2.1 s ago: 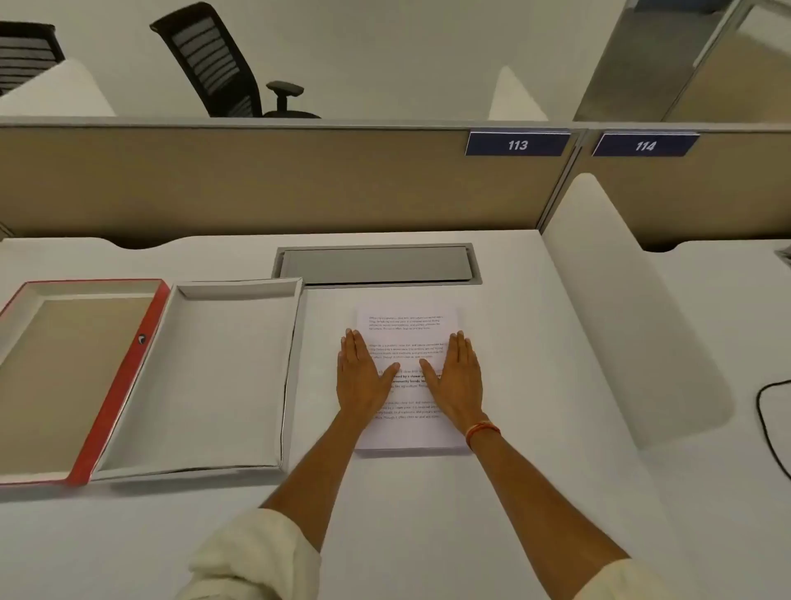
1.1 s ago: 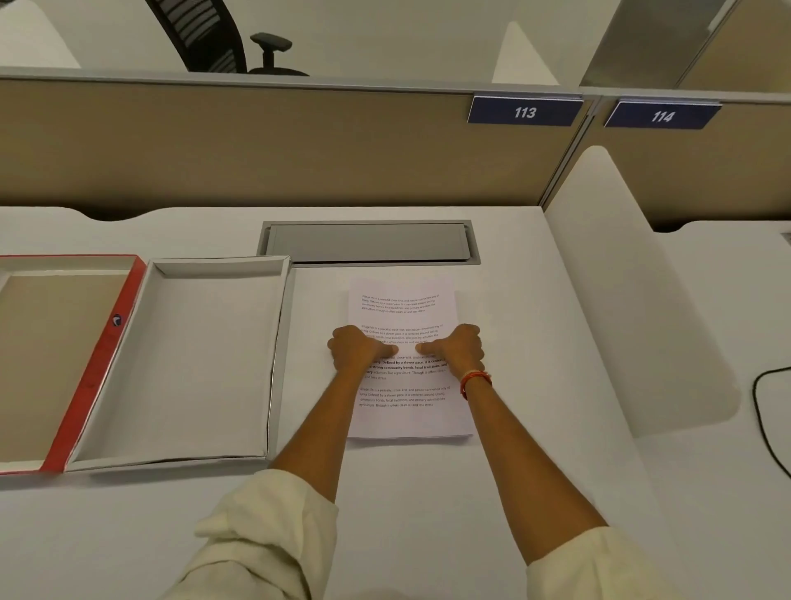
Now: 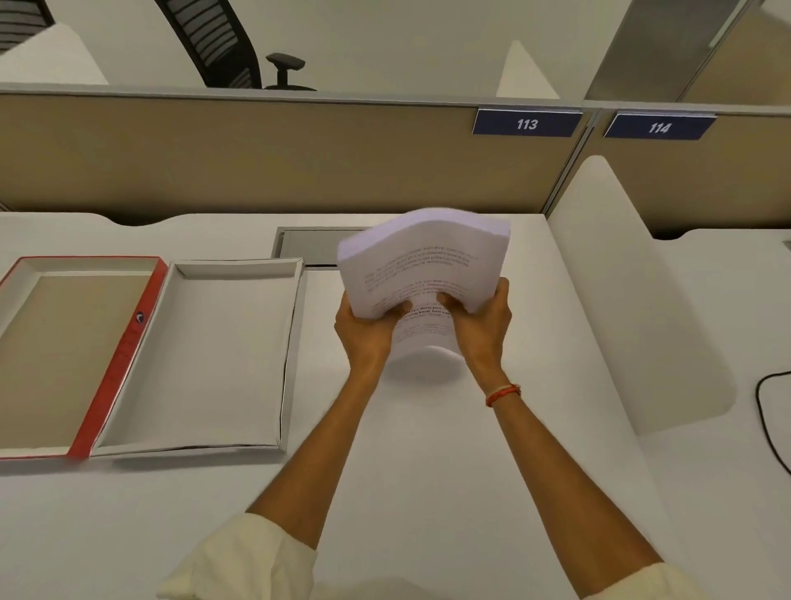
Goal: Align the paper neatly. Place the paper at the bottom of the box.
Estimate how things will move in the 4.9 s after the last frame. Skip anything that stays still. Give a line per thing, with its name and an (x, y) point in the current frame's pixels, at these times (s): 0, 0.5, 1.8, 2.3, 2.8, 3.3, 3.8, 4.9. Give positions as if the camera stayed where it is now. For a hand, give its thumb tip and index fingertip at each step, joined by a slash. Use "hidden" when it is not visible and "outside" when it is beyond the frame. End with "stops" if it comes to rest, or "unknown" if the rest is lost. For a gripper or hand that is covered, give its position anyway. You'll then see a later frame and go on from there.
stack of printed white paper: (424, 291) (435, 310) (425, 313) (401, 320) (308, 333) (208, 336) (194, 338) (206, 341)
left hand: (406, 300)/(374, 287) (415, 313)/(381, 292) (407, 302)/(377, 295) (383, 305)/(359, 298) (292, 319)/(268, 312) (199, 326)/(181, 318) (184, 338)/(175, 322) (193, 338)/(185, 327)
right hand: (440, 291)/(477, 277) (445, 310)/(486, 289) (440, 302)/(479, 294) (414, 306)/(448, 299) (323, 319)/(360, 311) (229, 321)/(271, 311) (216, 329)/(256, 316) (244, 333)/(262, 326)

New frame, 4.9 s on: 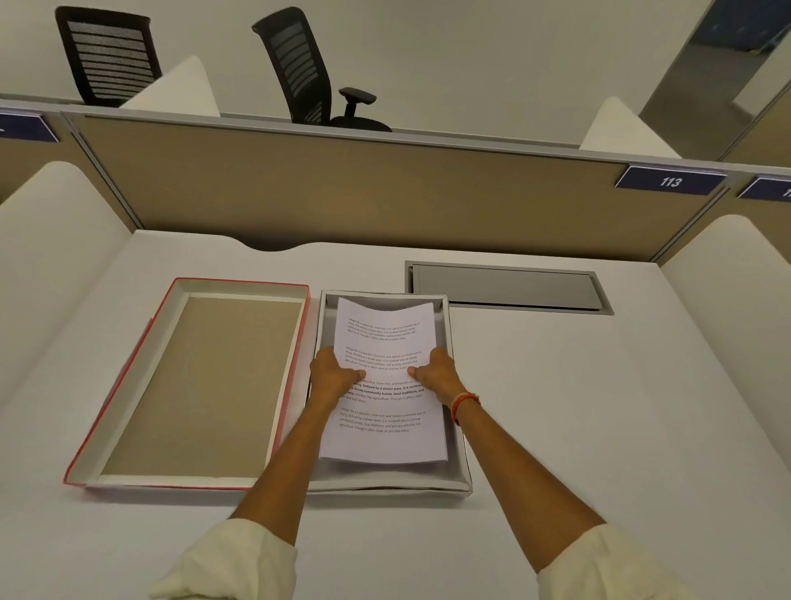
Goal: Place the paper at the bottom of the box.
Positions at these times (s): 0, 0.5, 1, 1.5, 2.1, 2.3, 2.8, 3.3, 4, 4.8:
left hand: (365, 373)/(352, 360) (364, 373)/(349, 360) (364, 378)/(345, 358) (362, 383)/(341, 362) (364, 385)/(339, 368) (366, 385)/(339, 365) (365, 383)/(336, 356) (388, 432)/(382, 426) (391, 447)/(384, 433) (390, 452)/(385, 434)
right hand: (410, 370)/(422, 363) (414, 370)/(423, 364) (417, 377)/(430, 365) (419, 382)/(431, 363) (417, 383)/(432, 371) (416, 386)/(432, 370) (416, 386)/(430, 373) (416, 322)/(421, 304) (395, 307)/(386, 311) (389, 308)/(382, 316)

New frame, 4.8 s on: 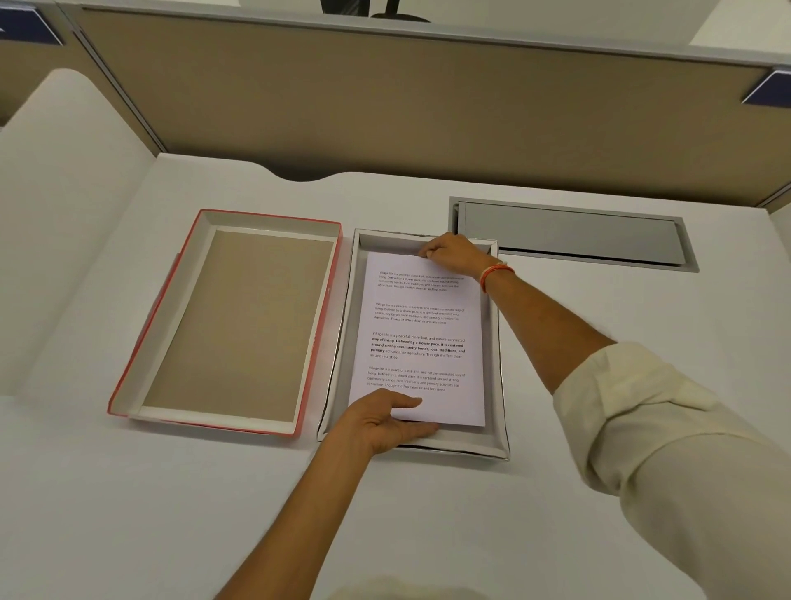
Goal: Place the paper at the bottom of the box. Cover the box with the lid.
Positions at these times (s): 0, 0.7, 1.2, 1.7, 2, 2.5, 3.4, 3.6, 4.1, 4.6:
red and gold box lid: (241, 322) (241, 322) (241, 322) (241, 322) (242, 324) (246, 324) (235, 293) (239, 290) (274, 299) (389, 318)
left hand: (424, 412)/(419, 392) (428, 417)/(426, 399) (402, 399)/(406, 394) (252, 340)/(248, 327) (169, 352)/(146, 322) (144, 370)/(134, 352) (115, 310)/(109, 296) (156, 316)/(144, 293) (205, 288)/(215, 282) (296, 304)/(300, 284)
right hand: (430, 253)/(422, 262) (434, 252)/(424, 262) (424, 238)/(412, 236) (353, 300)/(347, 284) (300, 344)/(320, 315) (294, 381)/(302, 349) (119, 261)/(142, 278) (155, 265)/(166, 260) (304, 270)/(306, 256) (503, 303)/(474, 323)

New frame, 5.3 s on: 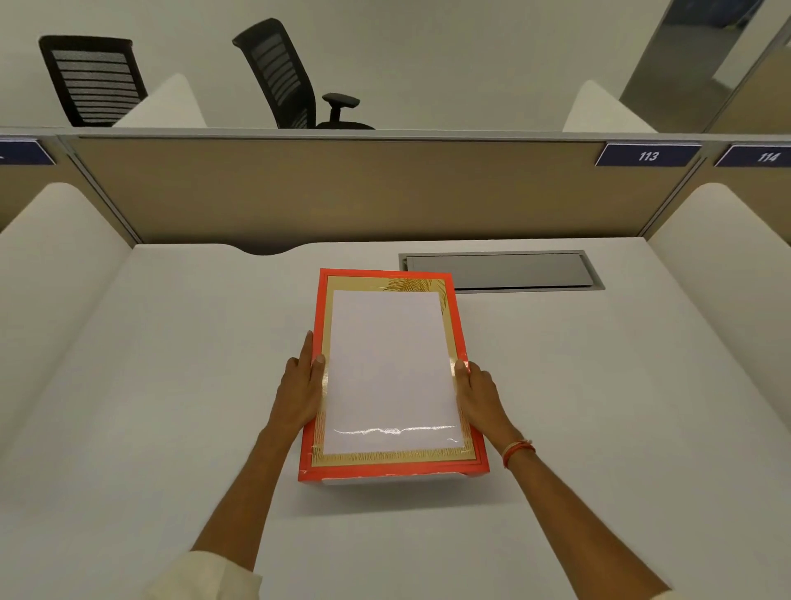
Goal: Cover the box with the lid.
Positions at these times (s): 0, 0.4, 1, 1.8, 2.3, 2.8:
left hand: (325, 356)/(309, 332) (323, 362)/(307, 339) (324, 360)/(307, 337) (366, 363)/(343, 331) stops
right hand: (458, 361)/(454, 378) (454, 364)/(452, 371) (452, 361)/(453, 368) (404, 361)/(425, 328) stops

